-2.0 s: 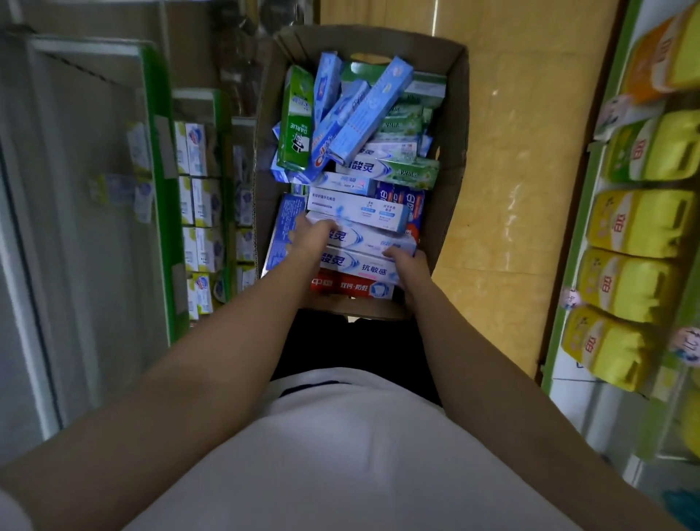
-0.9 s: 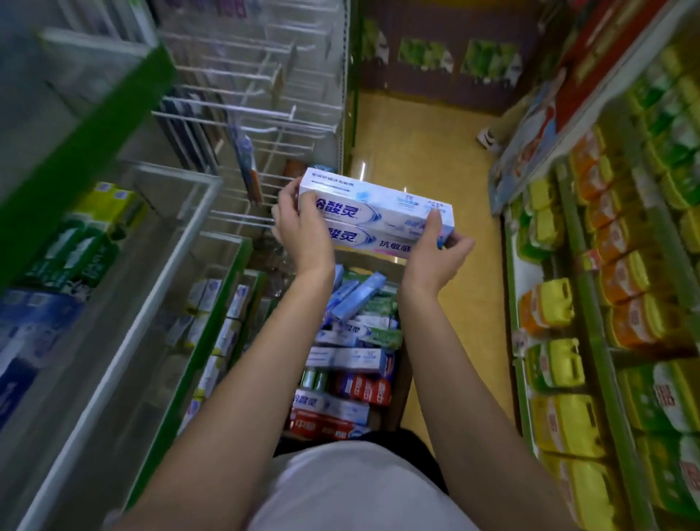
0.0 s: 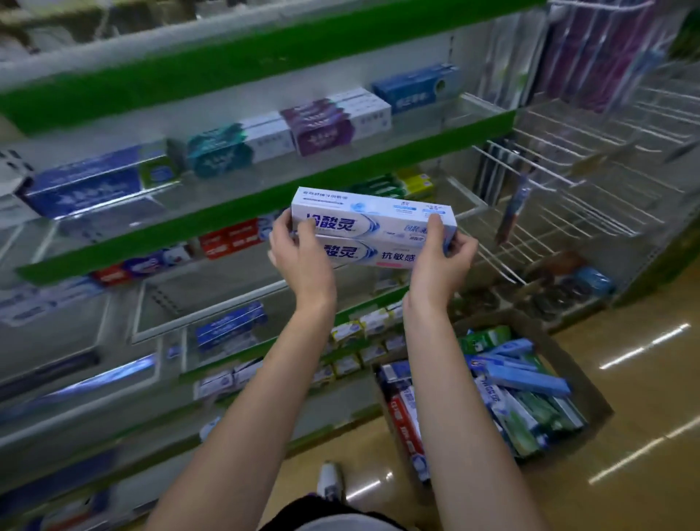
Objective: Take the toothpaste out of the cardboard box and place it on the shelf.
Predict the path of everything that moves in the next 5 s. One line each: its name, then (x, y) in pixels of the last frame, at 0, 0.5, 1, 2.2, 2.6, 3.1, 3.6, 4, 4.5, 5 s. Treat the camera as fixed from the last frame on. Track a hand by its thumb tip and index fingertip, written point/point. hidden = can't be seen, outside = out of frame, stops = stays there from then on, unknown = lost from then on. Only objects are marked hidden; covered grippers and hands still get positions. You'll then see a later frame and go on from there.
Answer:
stacked pair of white-and-blue toothpaste boxes: (372, 228) (235, 248) outside outside outside outside outside outside outside outside
left hand: (305, 221)/(301, 209) (158, 254)/(148, 238) outside outside outside outside outside outside outside outside
right hand: (438, 217)/(442, 236) (309, 222)/(319, 241) (40, 283)/(67, 297) outside outside outside outside outside outside outside

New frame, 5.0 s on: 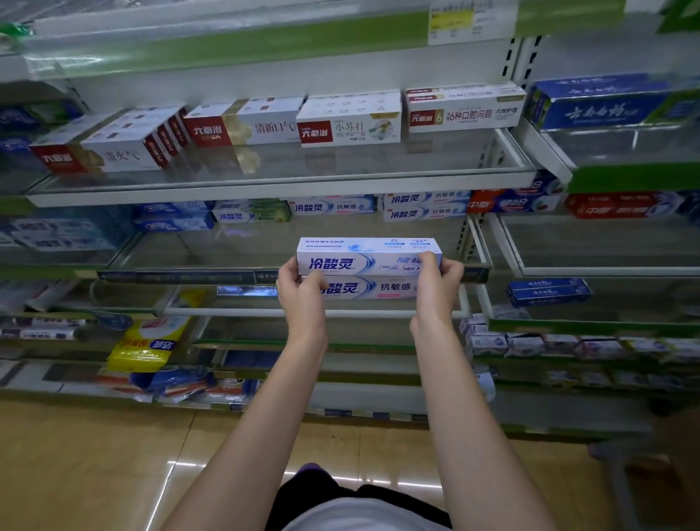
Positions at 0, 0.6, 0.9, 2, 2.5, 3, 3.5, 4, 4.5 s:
stacked pair of white-and-blue toothpaste boxes: (369, 267) (312, 229) (315, 228) (318, 233) (318, 232) (312, 232) (315, 235) (318, 231) (321, 233)
left hand: (323, 284)/(310, 259) (273, 249)/(272, 235) (277, 245)/(275, 223) (269, 246)/(273, 238) (267, 236)/(268, 234) (262, 226)/(260, 222) (269, 230)/(264, 222) (270, 233)/(269, 221) (278, 238)/(273, 230)
right hand: (419, 254)/(429, 260) (349, 235)/(360, 229) (350, 241)/(363, 230) (357, 237)/(367, 237) (361, 227)/(369, 226) (359, 223)/(365, 223) (360, 230)/(373, 221) (361, 228)/(368, 216) (364, 238)/(371, 232)

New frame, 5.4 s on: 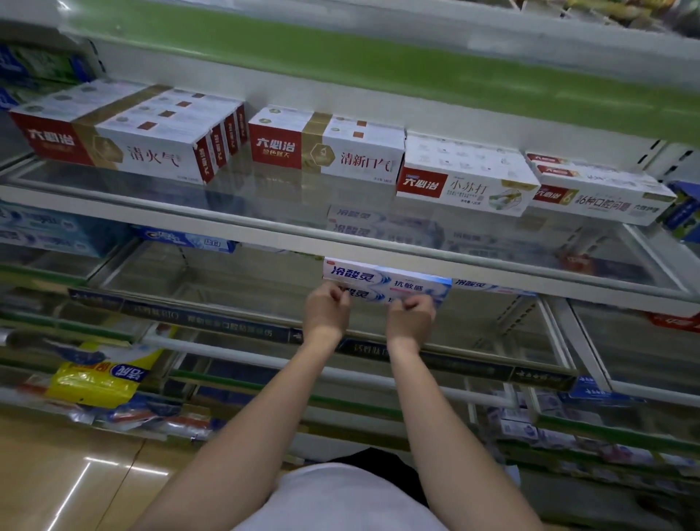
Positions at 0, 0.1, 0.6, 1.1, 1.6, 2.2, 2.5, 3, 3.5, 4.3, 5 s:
stacked pair of white-and-blue toothpaste boxes: (386, 282) (386, 285) (381, 271) (381, 266) (381, 265) (396, 268) (396, 267) (394, 267) (394, 268) (380, 266) (378, 264)
left hand: (343, 291)/(344, 299) (354, 305)/(355, 301) (362, 300)/(364, 278) (358, 301)/(349, 271) (344, 292)/(329, 266) (354, 304)/(338, 254) (344, 289)/(340, 257) (342, 280)/(338, 264) (367, 282)/(342, 258) (356, 283)/(332, 258) (423, 314)/(429, 313)
right hand: (401, 302)/(407, 304) (386, 303)/(396, 301) (379, 301)/(395, 288) (378, 302)/(397, 281) (378, 303)/(398, 283) (362, 300)/(373, 273) (364, 302)/(369, 270) (369, 298)/(378, 274) (417, 295)/(410, 294) (396, 293)/(414, 278) (459, 330)/(459, 328)

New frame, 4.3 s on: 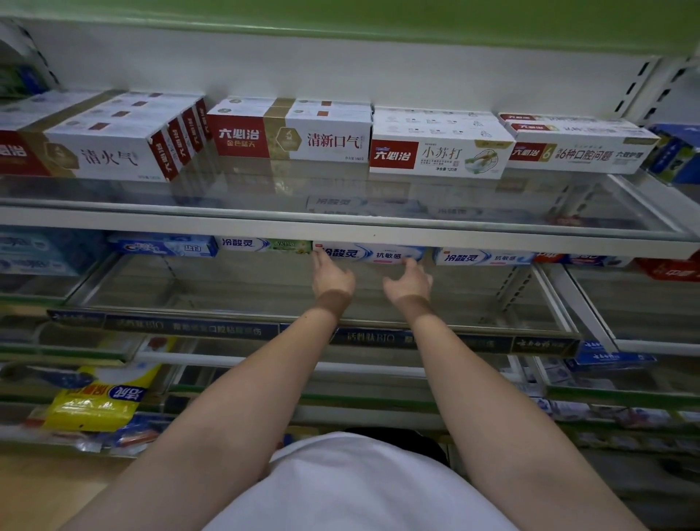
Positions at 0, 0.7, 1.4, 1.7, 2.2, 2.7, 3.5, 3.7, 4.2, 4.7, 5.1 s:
left hand: (343, 270)/(317, 249) (414, 292)/(420, 291) (681, 400)/(697, 399) outside outside outside outside outside outside outside outside
right hand: (386, 276)/(403, 259) (453, 304)/(452, 303) outside outside outside outside outside outside outside outside outside

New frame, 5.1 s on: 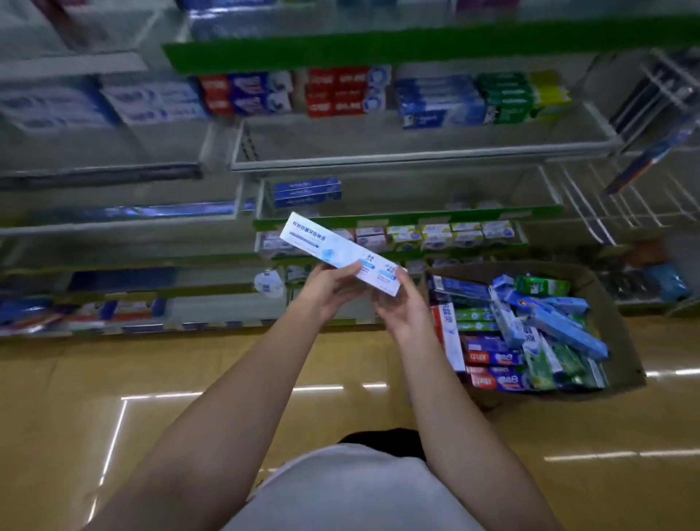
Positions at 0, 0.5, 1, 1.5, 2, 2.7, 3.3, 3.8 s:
white-and-blue toothpaste box: (342, 254) (237, 230) (199, 194) (174, 184) (129, 187) (101, 163) (97, 156) (99, 141)
left hand: (361, 270)/(353, 262) (178, 243)/(160, 230) (124, 198)/(113, 206) (82, 171)/(83, 179) (23, 179)/(14, 171) outside outside/(8, 149) (33, 154)/(32, 139)
right hand: (390, 271)/(386, 272) (264, 238)/(276, 228) (220, 179)/(224, 176) (186, 162)/(192, 150) (110, 153)/(128, 158) (76, 146)/(94, 143) (76, 150)/(76, 144) (52, 155)/(63, 141)

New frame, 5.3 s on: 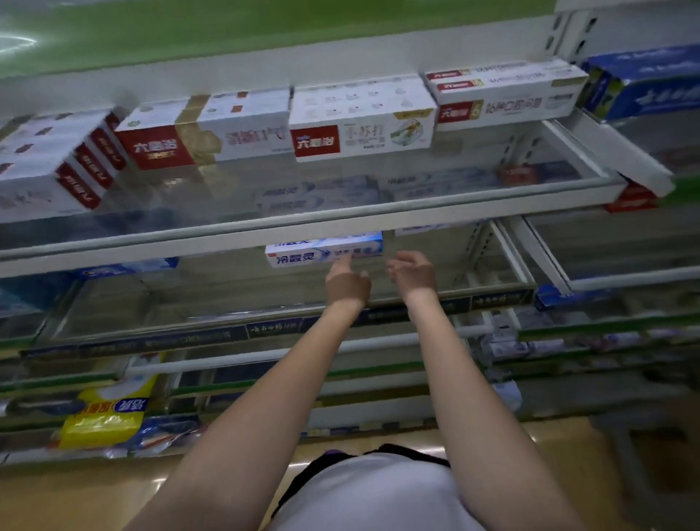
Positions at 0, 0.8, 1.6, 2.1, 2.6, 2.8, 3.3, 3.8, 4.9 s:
left hand: (359, 271)/(351, 251) (632, 380)/(631, 395) outside outside outside outside outside outside outside
right hand: (395, 263)/(392, 255) (654, 406)/(644, 416) outside outside outside outside outside outside outside

